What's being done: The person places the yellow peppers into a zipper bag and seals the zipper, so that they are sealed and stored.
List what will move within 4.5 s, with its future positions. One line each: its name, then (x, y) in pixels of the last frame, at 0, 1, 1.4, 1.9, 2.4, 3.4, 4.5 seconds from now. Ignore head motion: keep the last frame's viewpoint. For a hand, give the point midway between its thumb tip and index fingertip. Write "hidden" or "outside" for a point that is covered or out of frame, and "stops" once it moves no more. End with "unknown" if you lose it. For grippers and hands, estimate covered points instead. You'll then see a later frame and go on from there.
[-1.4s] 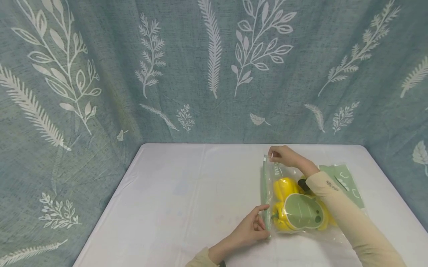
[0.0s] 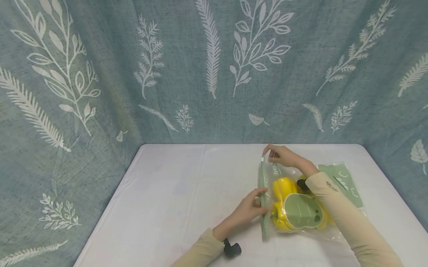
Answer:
left hand: (259, 196) (257, 179) (256, 170) (256, 164) (255, 162) (255, 163) (256, 170)

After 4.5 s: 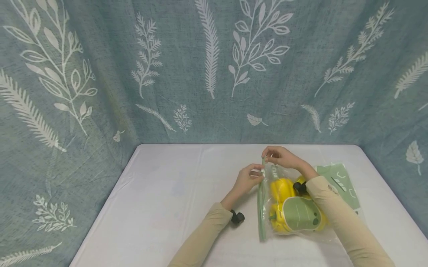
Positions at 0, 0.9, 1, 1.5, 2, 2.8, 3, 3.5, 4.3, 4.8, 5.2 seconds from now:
left hand: (254, 171) (254, 175) (254, 175) (253, 177) (253, 180) (253, 188) (253, 189) (254, 192) (256, 201) (257, 211) (258, 215)

